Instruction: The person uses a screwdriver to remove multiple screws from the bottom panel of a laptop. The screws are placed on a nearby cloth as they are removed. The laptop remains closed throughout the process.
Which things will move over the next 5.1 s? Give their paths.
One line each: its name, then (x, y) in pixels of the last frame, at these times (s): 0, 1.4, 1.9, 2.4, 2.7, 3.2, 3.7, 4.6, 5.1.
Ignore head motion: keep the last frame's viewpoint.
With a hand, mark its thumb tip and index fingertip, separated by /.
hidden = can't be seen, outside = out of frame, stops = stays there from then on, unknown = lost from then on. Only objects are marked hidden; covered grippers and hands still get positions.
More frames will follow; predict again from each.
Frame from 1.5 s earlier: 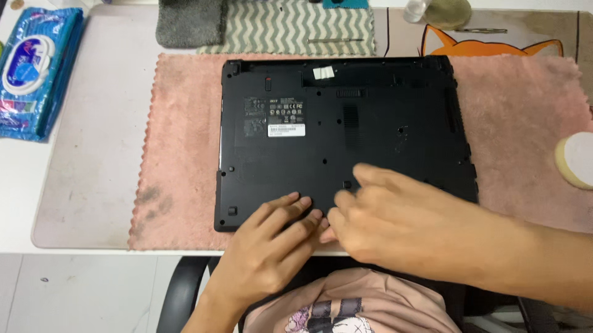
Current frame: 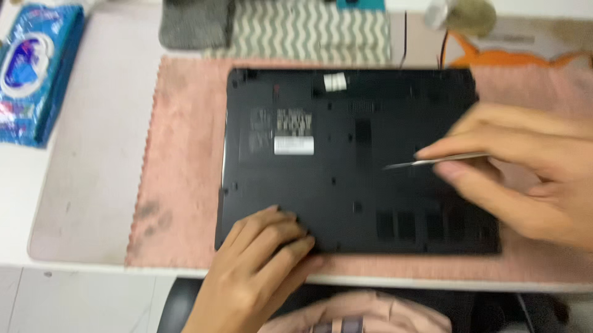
silver precision screwdriver: (445, 160) (514, 80) (556, 107) (555, 226) (501, 247) (471, 245) hidden hidden hidden
tiny black screw: hidden hidden (460, 133) (468, 225) hidden hidden hidden hidden hidden
left hand: (319, 260)/(310, 245) outside (455, 125)/(449, 135) (462, 222)/(457, 226) (442, 242)/(437, 232) (426, 254)/(421, 235) (413, 258)/(413, 244) (410, 262)/(403, 256) (422, 264)/(422, 243)
right hand: (440, 159)/(418, 155) (522, 71)/(521, 70) (531, 115)/(557, 89) (538, 229)/(559, 219) (492, 248)/(496, 244) (468, 248)/(463, 243) (476, 253)/(486, 280) (445, 240)/(458, 257) (453, 251)/(454, 261)

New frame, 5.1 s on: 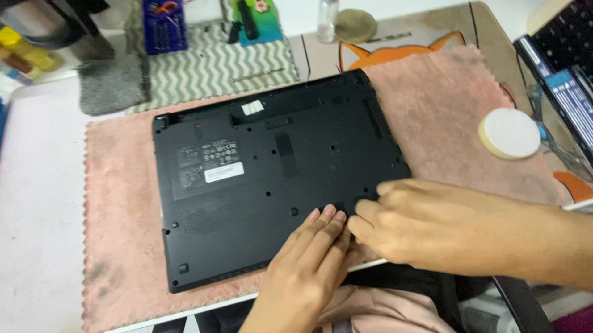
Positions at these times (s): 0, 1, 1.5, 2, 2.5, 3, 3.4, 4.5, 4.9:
silver precision screwdriver: hidden (398, 79) (391, 89) (444, 63) (482, 167) (458, 207) (455, 171) (449, 226) (523, 184)
left hand: (353, 249)/(349, 231) (196, 27)/(197, 25) (206, 31)/(204, 31) (230, 37)/(240, 36) (398, 190)/(395, 176) (415, 193)/(400, 168) (418, 174)/(395, 166) (348, 168)/(354, 155) (357, 175)/(356, 162)
right hand: (381, 230)/(385, 238) (395, 73)/(402, 66) (386, 86)/(392, 82) (423, 69)/(453, 43) (471, 174)/(440, 170) (439, 190)/(419, 191) (418, 178)/(408, 172) (435, 216)/(419, 206) (513, 178)/(482, 176)

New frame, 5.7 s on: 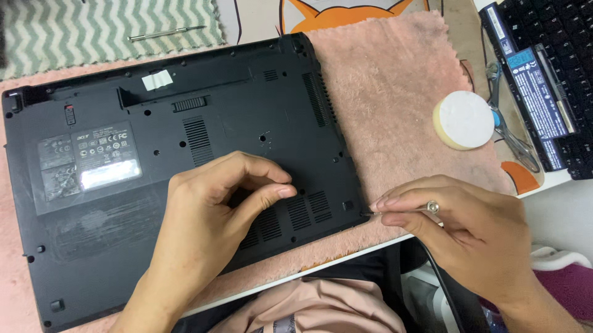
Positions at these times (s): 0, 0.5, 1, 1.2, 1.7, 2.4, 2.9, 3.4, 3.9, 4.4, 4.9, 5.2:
silver precision screwdriver: (404, 210) (400, 194) (387, 207) (378, 212) (372, 211) (363, 211) (319, 197) (312, 199) hidden hidden hidden hidden
left hand: (292, 192)/(284, 190) (291, 188)/(293, 184) (294, 193)/(294, 188) (301, 202)/(293, 198) (297, 200)/(300, 195) (295, 204)/(307, 169) (293, 205)/(305, 171) (296, 207)/(302, 162) (291, 204)/(295, 152) (261, 173)/(268, 163) stops
right hand: (385, 213)/(389, 204) (395, 201)/(375, 200) (389, 224)/(383, 206) (383, 220)/(435, 231) (425, 200)/(418, 236) (387, 215)/(374, 209) (331, 207)/(324, 195) (348, 182)/(324, 202) (356, 175)/(347, 204) (293, 203)/(347, 197) (299, 201)/(352, 189) (302, 200)/(348, 188)

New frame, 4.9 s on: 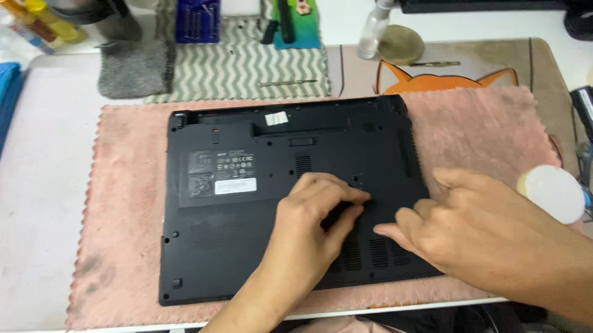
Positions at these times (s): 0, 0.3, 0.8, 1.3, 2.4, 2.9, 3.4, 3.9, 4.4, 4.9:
silver precision screwdriver: hidden hidden hidden hidden (442, 158) (265, 186) (255, 188) (269, 176) (271, 199) hidden
tiny black screw: hidden hidden hidden hidden hidden (211, 204) (225, 201) (258, 192) hidden hidden
left hand: (360, 207)/(367, 200) (359, 206)/(367, 198) (332, 181)/(333, 162) (254, 38)/(246, 50) (181, 141)/(189, 145) (203, 201)/(209, 197) (218, 203)/(224, 200) (247, 194)/(256, 190) (258, 212)/(270, 204) (191, 179)/(196, 172)
right hand: (382, 238)/(437, 239) (385, 238)/(433, 236) (380, 240)/(431, 243) (443, 219)/(431, 264) (467, 167)/(464, 161) (275, 194)/(265, 178) (253, 198)/(249, 175) (264, 186)/(250, 152) (276, 204)/(269, 182) (271, 216)/(255, 199)

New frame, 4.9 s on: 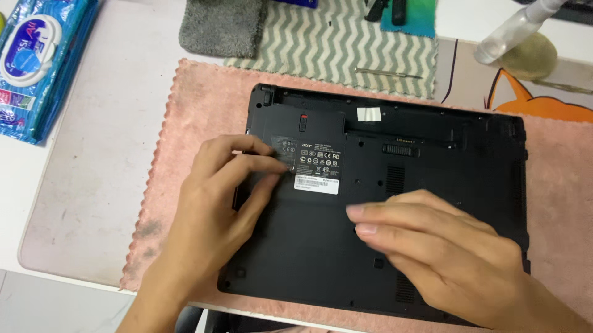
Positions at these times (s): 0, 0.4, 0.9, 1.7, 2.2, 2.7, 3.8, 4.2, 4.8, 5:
silver precision screwdriver: hidden hidden hidden (408, 201) (249, 217) (230, 230) (212, 228) (214, 234) (215, 244) (216, 247)
tiny black screw: hidden hidden hidden hidden (201, 236) (216, 230) (194, 224) hidden hidden hidden
left hand: (273, 174)/(281, 168) (275, 165)/(286, 160) (326, 28)/(329, 16) (252, 103)/(263, 111) (198, 247)/(196, 232) (209, 240)/(216, 227) (218, 259)/(223, 212) (234, 254)/(223, 218) (238, 249)/(222, 202) (236, 251)/(221, 197)
right hand: (367, 243)/(360, 225) (361, 242)/(362, 222) (348, 252)/(355, 247) (429, 202)/(450, 180) (258, 217)/(255, 198) (241, 240)/(232, 222) (207, 242)/(202, 219) (208, 241)/(177, 225) (218, 257)/(190, 244) (225, 240)/(203, 248)

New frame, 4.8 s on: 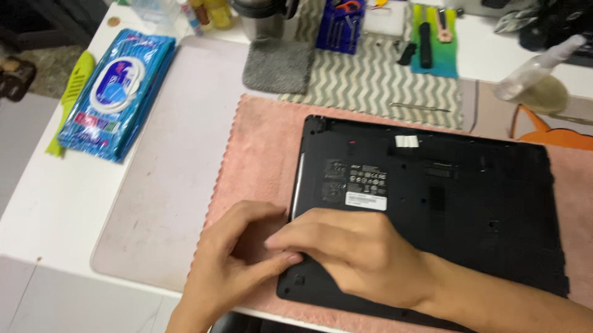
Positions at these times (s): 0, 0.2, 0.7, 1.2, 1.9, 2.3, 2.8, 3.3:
silver precision screwdriver: (291, 246) (291, 249) (374, 164) (572, 155) outside outside outside (592, 202)
tiny black screw: hidden hidden hidden hidden hidden hidden (587, 198) (559, 194)
left hand: (299, 257)/(283, 214) (298, 257)/(283, 209) (283, 190)/(287, 194) (388, 48)/(392, 46) (394, 36)/(390, 31) (538, 185)/(532, 176) (587, 196)/(571, 190) (559, 193)/(541, 188)
right hand: (299, 255)/(275, 243) (296, 244)/(282, 248) (377, 173)/(369, 161) (580, 164)/(576, 149) outside outside outside outside/(566, 199)

